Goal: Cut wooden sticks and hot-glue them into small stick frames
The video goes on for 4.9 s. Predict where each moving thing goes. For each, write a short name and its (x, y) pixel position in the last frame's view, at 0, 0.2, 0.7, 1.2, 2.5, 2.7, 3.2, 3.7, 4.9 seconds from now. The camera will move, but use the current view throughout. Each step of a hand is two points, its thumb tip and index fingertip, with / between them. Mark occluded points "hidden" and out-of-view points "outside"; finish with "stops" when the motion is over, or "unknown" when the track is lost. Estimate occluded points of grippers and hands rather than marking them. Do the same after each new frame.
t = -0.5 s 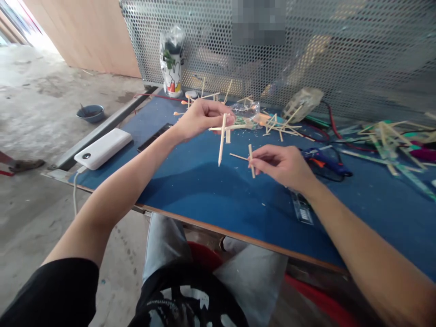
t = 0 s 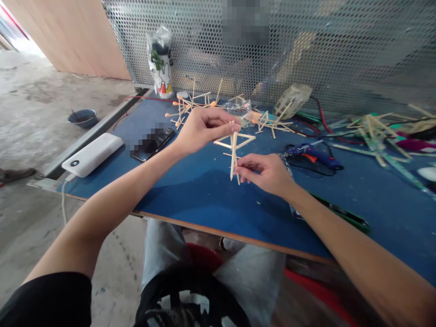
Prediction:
square wooden stick frame: (234, 144) (238, 149) (239, 150) (240, 154) (242, 155) (242, 155) (251, 157) stops
left hand: (239, 130)/(236, 127) (243, 134)/(240, 131) (247, 136)/(241, 133) (247, 138)/(242, 135) (249, 143)/(240, 116) (251, 142)/(241, 110) (246, 140)/(246, 111) (247, 138)/(245, 121) (241, 142)/(241, 143)
right hand: (235, 169)/(236, 170) (235, 168)/(236, 170) (234, 170)/(237, 172) (234, 171)/(236, 172) (256, 125)/(249, 128) (238, 133)/(237, 133) (243, 132)/(240, 134) (245, 131)/(244, 136) (251, 134)/(251, 140)

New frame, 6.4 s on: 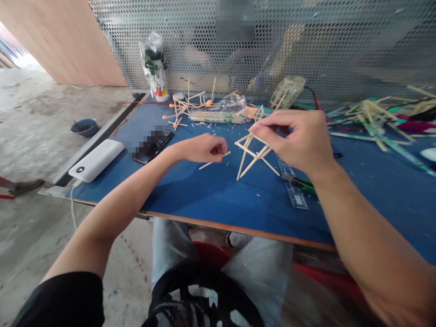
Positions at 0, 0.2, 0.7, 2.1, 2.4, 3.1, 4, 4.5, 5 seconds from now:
square wooden stick frame: (253, 148) (254, 148) (253, 148) (254, 148) (254, 147) (254, 148) (243, 158) stops
short wooden stick: (214, 161) (218, 151) (218, 149) (228, 164) stops
left hand: (219, 157)/(224, 156) (224, 143)/(229, 140) (218, 161)/(222, 154) (234, 163)/(233, 164) (240, 161)/(239, 161) (241, 160)/(240, 160) (237, 163)/(236, 162) (237, 165)/(236, 163) (233, 144)/(237, 147)
right hand: (252, 129)/(249, 134) (252, 129)/(249, 135) (253, 128)/(249, 134) (255, 129)/(251, 132) (255, 129)/(251, 132) (255, 129)/(251, 133) (247, 135)/(242, 143) (248, 135)/(243, 143) (247, 136)/(244, 141)

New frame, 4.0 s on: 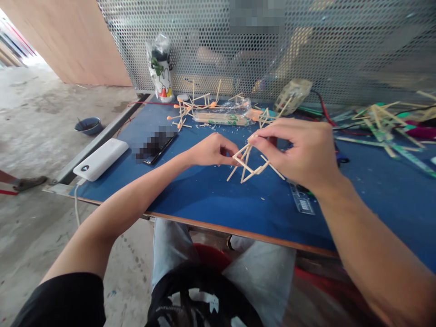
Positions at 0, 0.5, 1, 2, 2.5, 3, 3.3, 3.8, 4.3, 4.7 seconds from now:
left hand: (243, 166)/(241, 165) (242, 168)/(241, 166) (239, 146)/(242, 150) (251, 149)/(250, 150) (253, 148)/(247, 150) (251, 148)/(247, 150) (251, 146)/(247, 150) (254, 148)/(245, 153) (252, 147)/(251, 145) (252, 148)/(246, 150)
right hand: (254, 138)/(248, 146) (255, 138)/(249, 146) (254, 139)/(251, 143) (264, 126)/(257, 138) (246, 144)/(250, 156) (248, 158)/(242, 155) (243, 156)/(239, 154) (240, 154)/(238, 152) (241, 152)/(240, 152) (241, 151)/(240, 152)

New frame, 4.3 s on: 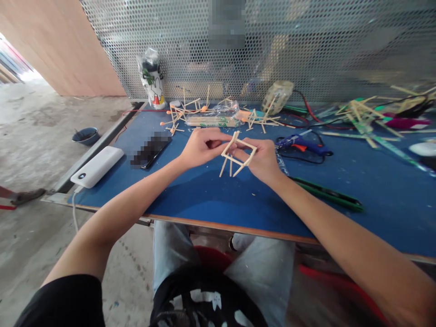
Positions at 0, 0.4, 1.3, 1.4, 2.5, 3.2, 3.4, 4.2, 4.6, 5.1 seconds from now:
right hand: (229, 151)/(228, 151) (229, 150)/(228, 152) (228, 151)/(228, 151) (229, 150)/(227, 151) (239, 148)/(233, 153) (235, 144)/(228, 148) (235, 150)/(227, 149) (240, 146)/(226, 144) (240, 146)/(227, 143) (234, 144)/(231, 146)

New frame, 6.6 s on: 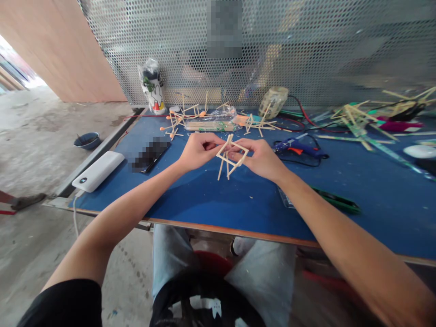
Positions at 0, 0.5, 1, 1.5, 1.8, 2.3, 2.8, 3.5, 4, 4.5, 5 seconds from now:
square wooden stick frame: (232, 153) (232, 153) (232, 153) (229, 151) (229, 153) (212, 155) (215, 152) (219, 139) stops
short wooden stick: (228, 163) (227, 163) (228, 163) (228, 162) (227, 163) (223, 186) (223, 183) (225, 160) stops
short wooden stick: (221, 166) (222, 166) (221, 166) (222, 164) (221, 164) (219, 181) (223, 181) (220, 163) stops
left hand: (232, 148)/(227, 148) (233, 148)/(227, 149) (229, 146)/(227, 147) (230, 145)/(227, 145) (233, 150)/(230, 146) (229, 153)/(226, 158) (229, 151)/(235, 149) (213, 121)/(215, 118) (228, 138)/(230, 125) stops
right hand: (227, 154)/(225, 154) (274, 114)/(269, 119) (227, 161)/(224, 158) (230, 158)/(223, 155) (230, 155)/(225, 150) (229, 158)/(227, 159) (231, 161)/(228, 162) (223, 152)/(224, 153) (222, 153)/(222, 153) (232, 141)/(226, 153) (226, 147)/(224, 154)

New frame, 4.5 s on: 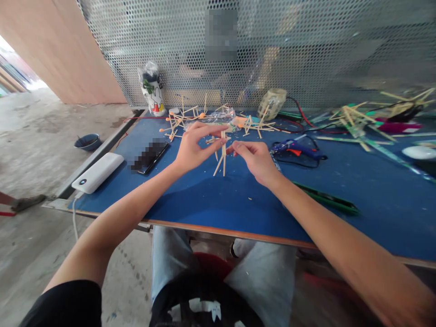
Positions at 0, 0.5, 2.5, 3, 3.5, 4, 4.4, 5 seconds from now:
blue hot glue gun: (302, 149) (302, 149) (316, 128) (280, 155) (270, 165) (267, 167) stops
right hand: (231, 143)/(225, 155) (225, 149)/(223, 156) (275, 138)/(293, 138) (264, 157)/(269, 159) (260, 165)/(267, 162) unknown

